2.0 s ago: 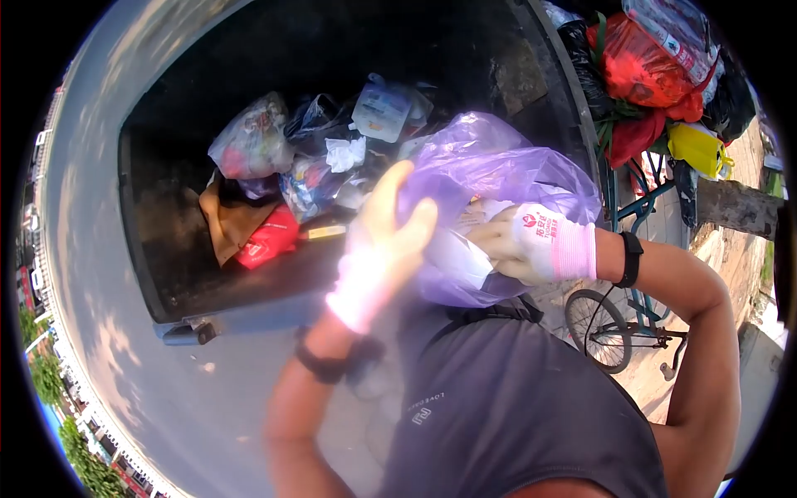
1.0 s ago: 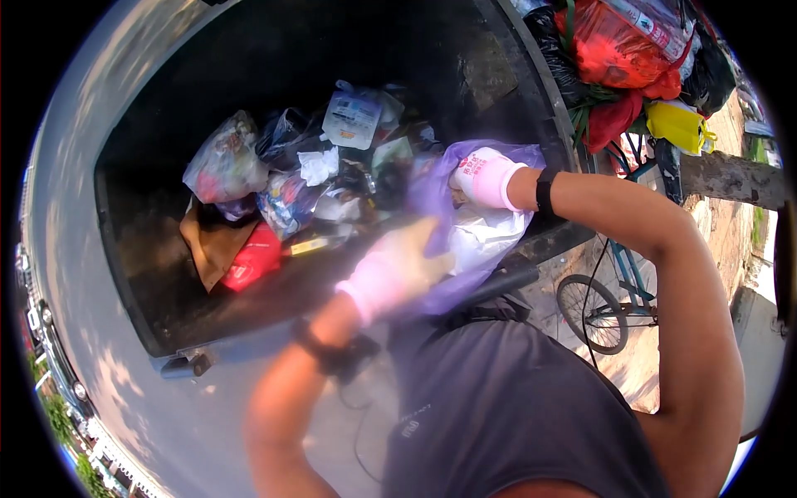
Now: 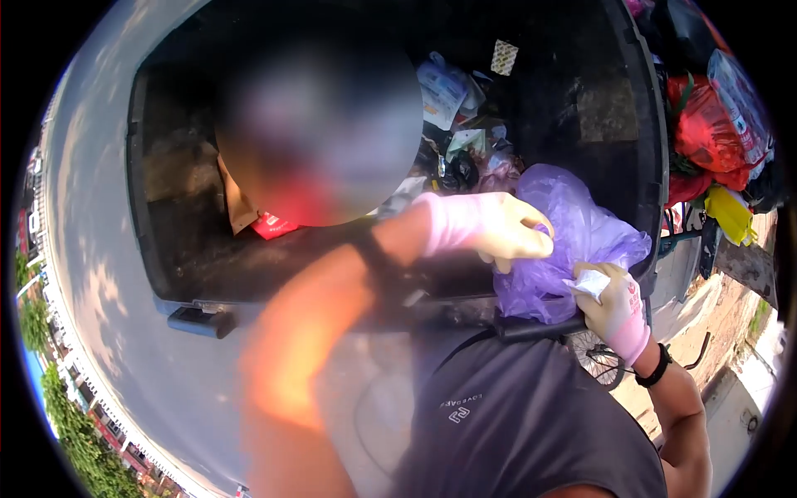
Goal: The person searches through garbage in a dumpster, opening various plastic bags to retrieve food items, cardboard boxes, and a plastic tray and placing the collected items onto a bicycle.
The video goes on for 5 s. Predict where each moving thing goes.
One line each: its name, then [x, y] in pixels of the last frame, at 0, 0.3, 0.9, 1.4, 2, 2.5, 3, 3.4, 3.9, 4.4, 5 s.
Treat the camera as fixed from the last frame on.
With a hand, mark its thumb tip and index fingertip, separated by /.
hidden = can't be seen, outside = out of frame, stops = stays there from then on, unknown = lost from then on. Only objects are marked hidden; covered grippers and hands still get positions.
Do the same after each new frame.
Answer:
purple plastic bag with white paper: [567, 243] [583, 263] [625, 312] [632, 319] [566, 278] [493, 233] [480, 191] [518, 204] [606, 301] [589, 216] [592, 211]
yellow cardboard box: [360, 209] [360, 209] [360, 209] [368, 205] [437, 138] [493, 120] [685, 308] [724, 306] [719, 281] [722, 272] [711, 291]
left hand: [539, 242]/[534, 240] [352, 195]/[349, 189] [348, 210]/[347, 206] [355, 208]/[352, 204] [419, 143]/[418, 129] [453, 126]/[445, 112] [632, 326]/[615, 278] [697, 328]/[683, 265] [693, 278]/[682, 244] [711, 281]/[694, 260] [691, 292]/[682, 280]
right hand: [578, 289]/[580, 268] [588, 272]/[589, 262] [613, 334]/[613, 323] [607, 342]/[606, 334] [584, 286]/[583, 279] [591, 292]/[590, 283] [626, 346]/[630, 335] [681, 341]/[692, 333] [661, 349]/[663, 345] [640, 255]/[646, 252] [698, 308]/[690, 287]

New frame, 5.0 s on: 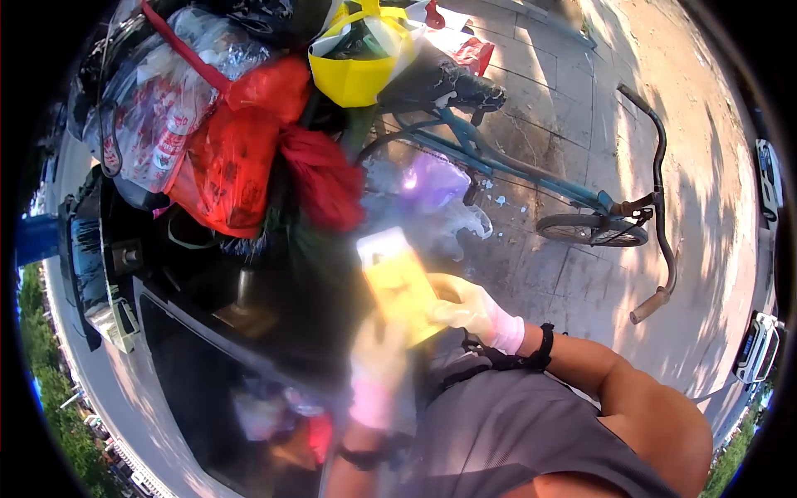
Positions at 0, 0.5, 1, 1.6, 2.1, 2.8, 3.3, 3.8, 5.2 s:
yellow cardboard box: [398, 289] outside hidden hidden hidden hidden hidden hidden hidden
crumpled white tissue: [288, 376] [288, 376] [288, 376] [288, 376] [288, 376] [289, 377] [290, 377] [331, 380] [335, 315]
left hand: [397, 321]/[389, 311] [339, 380]/[316, 347] [241, 477]/[235, 464] [270, 412]/[269, 409] [258, 382]/[255, 381] [282, 375]/[269, 372] [294, 363]/[286, 360] [340, 361]/[337, 355] [308, 332]/[308, 323]
right hand: [433, 310]/[418, 278] outside/[516, 5] [327, 288]/[306, 258] [308, 389]/[291, 366] [317, 381]/[303, 359] [327, 378]/[314, 358] [334, 377]/[320, 358] [341, 377]/[318, 371] unknown

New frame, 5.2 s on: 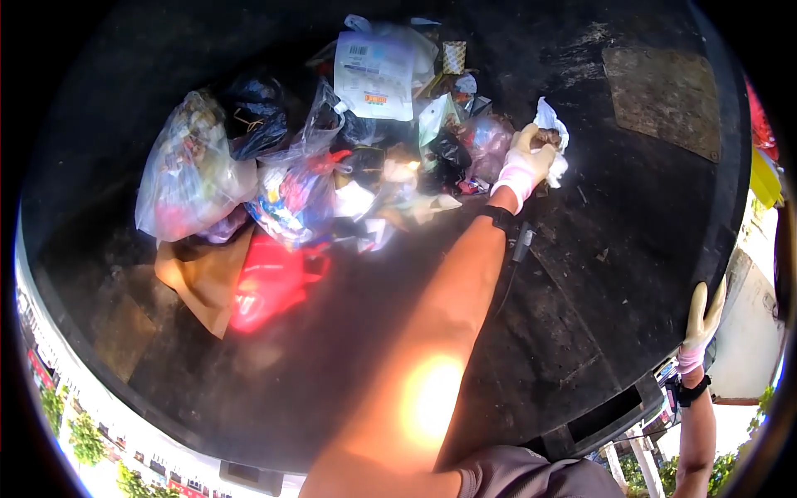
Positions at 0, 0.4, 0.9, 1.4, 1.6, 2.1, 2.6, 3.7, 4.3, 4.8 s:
crumpled white tissue: [555, 164] [486, 92] hidden hidden hidden hidden hidden hidden hidden hidden
black plastic garbage bag: [255, 118] [255, 118] [255, 118] [255, 118] [255, 118] [269, 129] [381, 210] [424, 199] [439, 194] [413, 209]
translucent bag of food waste: [193, 172] [193, 172] [193, 172] [193, 172] [193, 172] [193, 172] [199, 166] [292, 104] stops
left hand: [537, 147]/[527, 132] [379, 144]/[373, 145] [364, 125]/[350, 123] [309, 101]/[277, 88] [292, 133]/[282, 130] [334, 168]/[326, 167] [457, 231]/[444, 229] [486, 241]/[478, 242] [482, 264]/[469, 257] [402, 234]/[386, 239]

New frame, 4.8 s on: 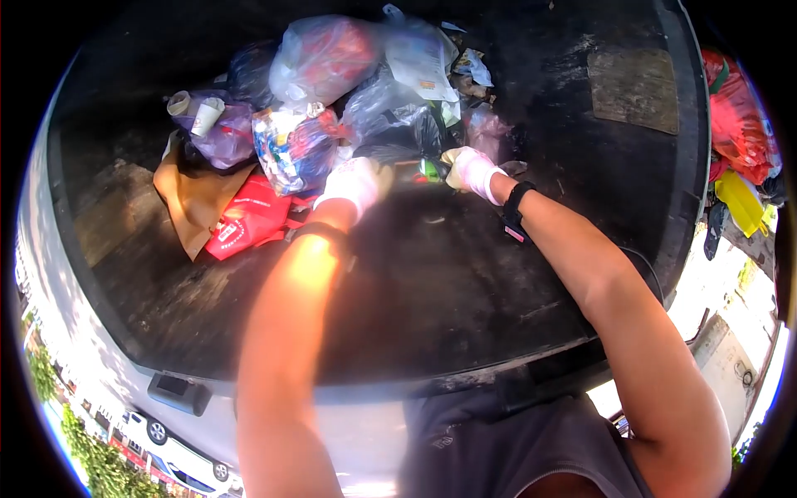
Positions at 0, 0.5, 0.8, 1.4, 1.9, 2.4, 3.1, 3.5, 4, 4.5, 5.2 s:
black plastic garbage bag: [405, 149] [412, 149] [411, 157] [449, 151] [457, 144] [441, 146] [426, 149] [420, 154] [446, 170] [447, 156] [450, 143]
mint green plastic compartment tray: hidden hidden hidden [492, 116] [492, 116] [466, 120] [443, 130] [434, 131] [456, 103] [504, 68] [492, 2]
left hand: [391, 168]/[375, 176] [377, 151]/[371, 149] [332, 161]/[325, 164] [391, 184]/[384, 198] [417, 214]/[417, 229] [407, 192]/[397, 216] [352, 143]/[352, 152] [356, 145]/[353, 149] [431, 148]/[433, 128] [424, 128]/[429, 106] [424, 144]/[421, 124]
right hand: [447, 179]/[442, 169] [435, 204]/[424, 196] [465, 225]/[441, 218] [500, 145]/[503, 138] [500, 120]/[500, 105] [469, 140]/[475, 113] [461, 144]/[456, 124] [460, 147]/[462, 125] [494, 101]/[485, 83] [554, 60]/[547, 40] outside

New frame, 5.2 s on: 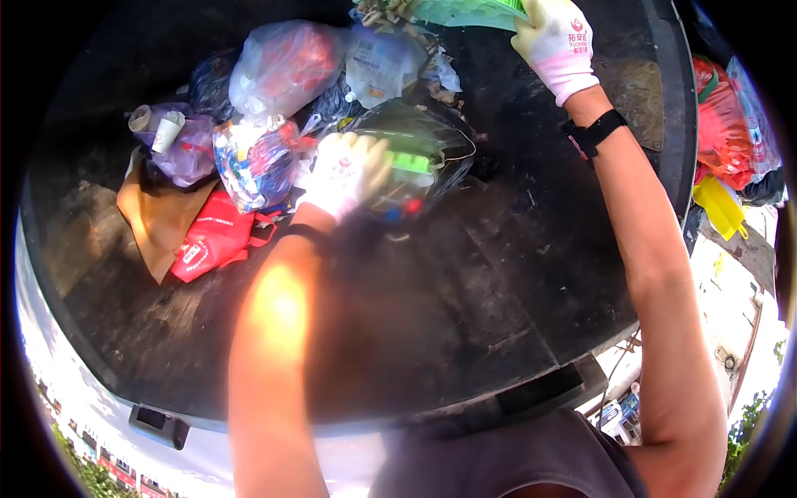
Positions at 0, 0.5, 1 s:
mint green plastic compartment tray: [463, 10] outside outside
pale green plastic compartment tray: [408, 163] [407, 168] [400, 121]
left hand: [385, 162]/[383, 141] [370, 168]/[372, 165] [356, 101]/[343, 103]
right hand: [514, 2]/outside outside outside

